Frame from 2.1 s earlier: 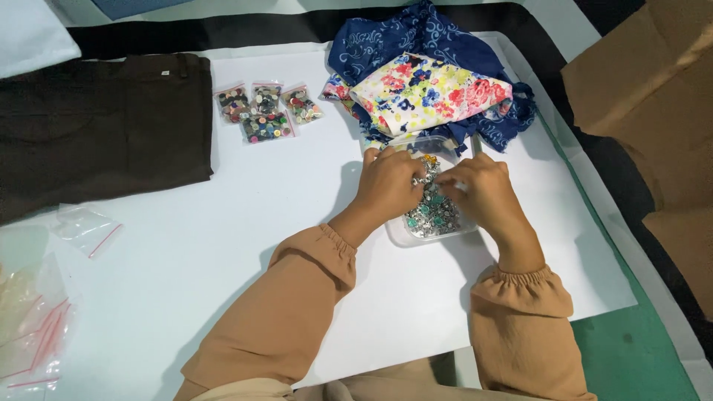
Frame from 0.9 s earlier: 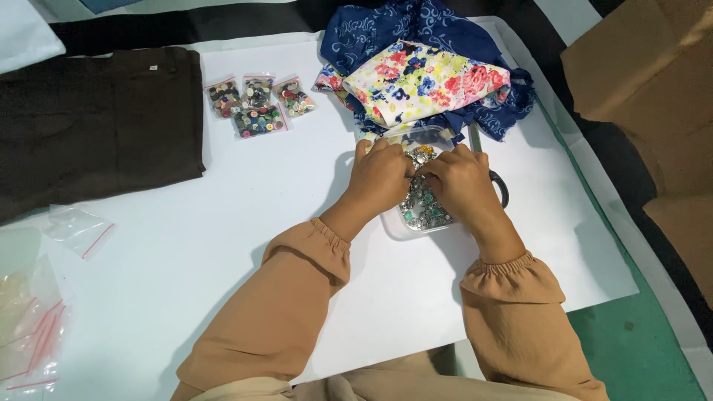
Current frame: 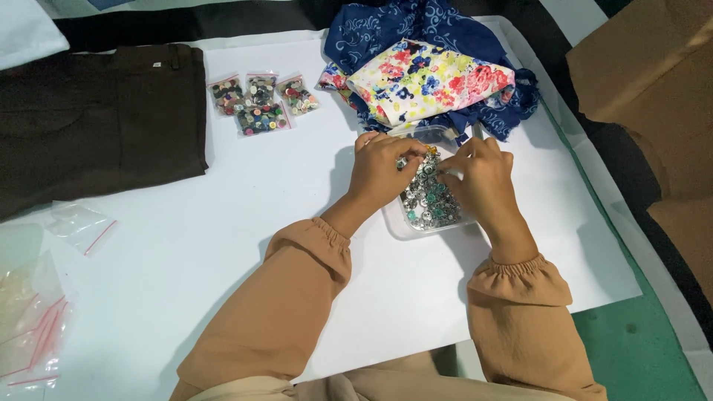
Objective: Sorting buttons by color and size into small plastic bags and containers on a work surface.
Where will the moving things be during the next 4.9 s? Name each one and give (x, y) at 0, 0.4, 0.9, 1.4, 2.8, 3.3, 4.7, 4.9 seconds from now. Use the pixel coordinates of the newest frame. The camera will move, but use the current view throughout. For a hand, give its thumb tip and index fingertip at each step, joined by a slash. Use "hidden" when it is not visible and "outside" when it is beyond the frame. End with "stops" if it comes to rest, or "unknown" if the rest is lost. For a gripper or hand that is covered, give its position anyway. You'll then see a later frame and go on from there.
round metallic button: hidden hidden (306, 186) (254, 188) stops
round metallic button: hidden hidden (344, 202) (267, 185) stops
round metallic button: hidden hidden hidden hidden hidden hidden (351, 185) (297, 198)
left hand: (416, 160)/(423, 153) (409, 162)/(415, 153) (301, 194)/(305, 185) (243, 194)/(249, 186) (416, 192)/(419, 186) (405, 184)/(410, 189) (339, 194)/(340, 189) (285, 205)/(284, 203)
right hand: (446, 177)/(443, 170) (439, 173)/(438, 168) (337, 212)/(343, 222) (260, 194)/(255, 184) (460, 183)/(452, 178) (453, 184)/(450, 184) (424, 162)/(418, 163) (349, 191)/(344, 195)

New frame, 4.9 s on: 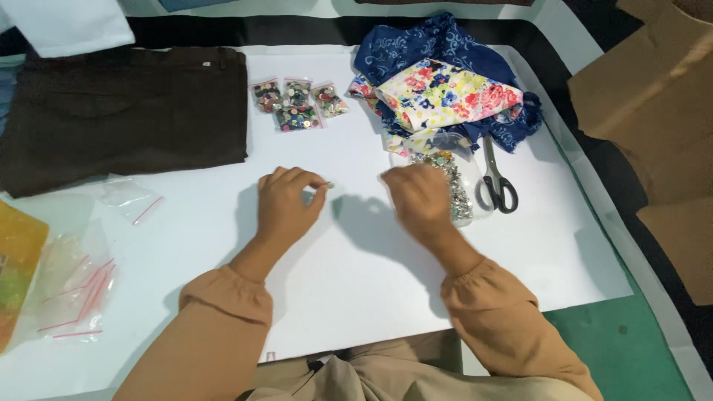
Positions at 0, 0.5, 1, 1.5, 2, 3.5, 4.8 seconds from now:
round metallic button: (331, 185) (282, 186) (289, 186) stops
round metallic button: (382, 177) (293, 186) (299, 184) stops
left hand: (322, 189)/(321, 187) (279, 192)/(278, 191) (279, 187)/(274, 186) (347, 192)/(351, 187) (428, 174)/(434, 168) (427, 164)/(433, 158) (279, 198)/(282, 187)
right hand: (384, 176)/(380, 179) (303, 183)/(296, 181) (312, 179)/(304, 173) (442, 150)/(435, 144) (439, 173)/(436, 167) (444, 168)/(443, 161) (300, 187)/(301, 187)

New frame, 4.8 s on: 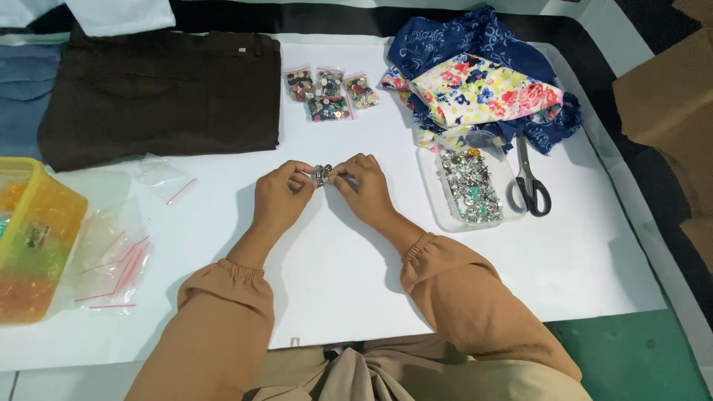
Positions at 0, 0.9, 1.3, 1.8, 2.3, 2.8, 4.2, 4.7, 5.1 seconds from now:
round metallic button: hidden hidden hidden hidden hidden (447, 151) (319, 190) (312, 195) (312, 195)
round metallic button: hidden hidden hidden hidden hidden (453, 157) (329, 188) stops
left hand: (309, 187)/(313, 176) (434, 190)/(444, 182) (450, 180)/(454, 182) (455, 175)/(454, 181) (461, 158)/(462, 159) (444, 152)/(450, 143) (313, 195)/(315, 187) (299, 189)/(297, 179) (204, 213)/(199, 199)
right hand: (331, 177)/(332, 177) (495, 162)/(490, 156) (480, 168)/(471, 165) (470, 177)/(469, 169) (473, 169)/(471, 165) (458, 156)/(451, 153) (333, 185)/(328, 182) (337, 174)/(334, 169) (273, 214)/(261, 210)

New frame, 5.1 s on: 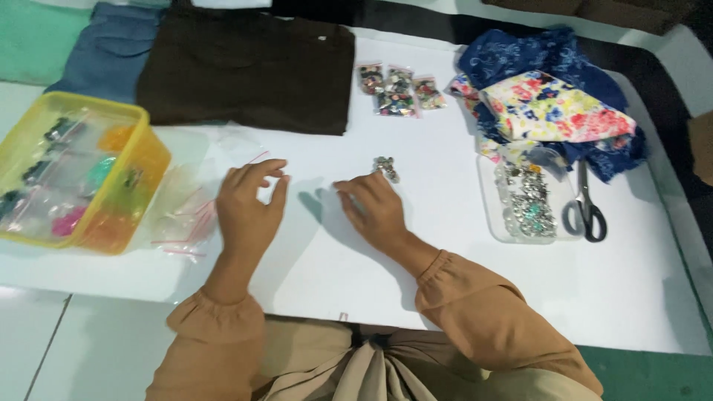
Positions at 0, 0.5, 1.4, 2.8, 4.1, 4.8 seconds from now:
small clear zip bag: hidden (171, 229) (192, 201) (356, 155) stops
left hand: (283, 180)/(284, 166) (159, 245)/(149, 202) (193, 219)/(180, 184) (364, 154)/(364, 154) (374, 166)/(364, 138) (370, 164)/(359, 137)
right hand: (344, 192)/(336, 186) (201, 221)/(181, 213) (211, 182)/(193, 170) (375, 146)/(370, 131) (388, 152)/(390, 144) (389, 181)/(387, 171)

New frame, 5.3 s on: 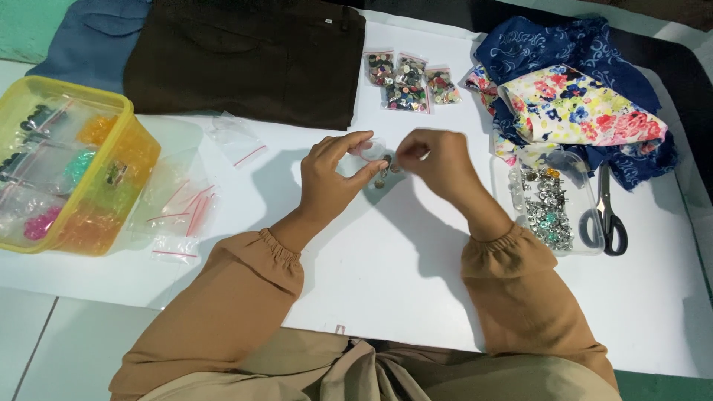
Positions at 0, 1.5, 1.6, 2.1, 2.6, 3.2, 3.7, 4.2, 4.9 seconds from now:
right hand: (399, 163)/(397, 152) (400, 169)/(398, 151) (398, 167)/(396, 149) (396, 142)/(398, 131) (375, 147)/(378, 135) (397, 163)/(387, 154) (395, 171)/(385, 156) (399, 157)/(393, 147) (374, 147)/(373, 132)

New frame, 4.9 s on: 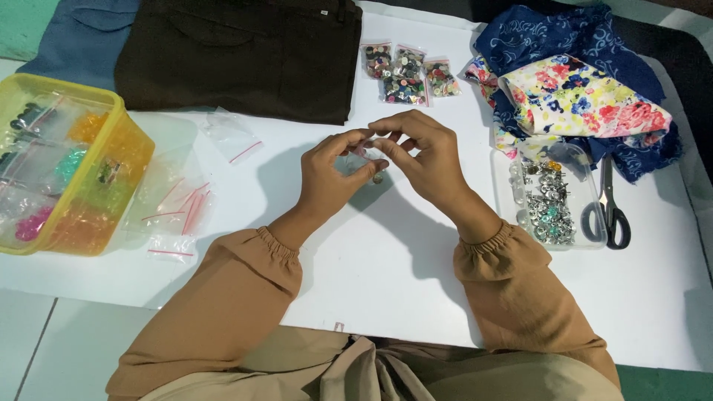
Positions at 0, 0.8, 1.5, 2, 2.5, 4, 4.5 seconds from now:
small clear zip bag: (358, 159) (359, 156) (360, 157) (359, 159) (362, 157) (369, 168) (315, 201)
round metallic button: (377, 178) (378, 178) (394, 132) (374, 137) hidden hidden hidden
left hand: (381, 164)/(366, 137) (383, 160)/(371, 130) (385, 162)/(372, 131) (382, 164)/(368, 136) (372, 160)/(371, 122) (377, 156)/(373, 141) (307, 184)/(307, 181)
right hand: (372, 140)/(371, 125) (388, 174)/(381, 162) (392, 138)/(392, 125) (380, 144)/(379, 130) (387, 156)/(382, 148) (383, 148)/(383, 130) (311, 194)/(309, 163)

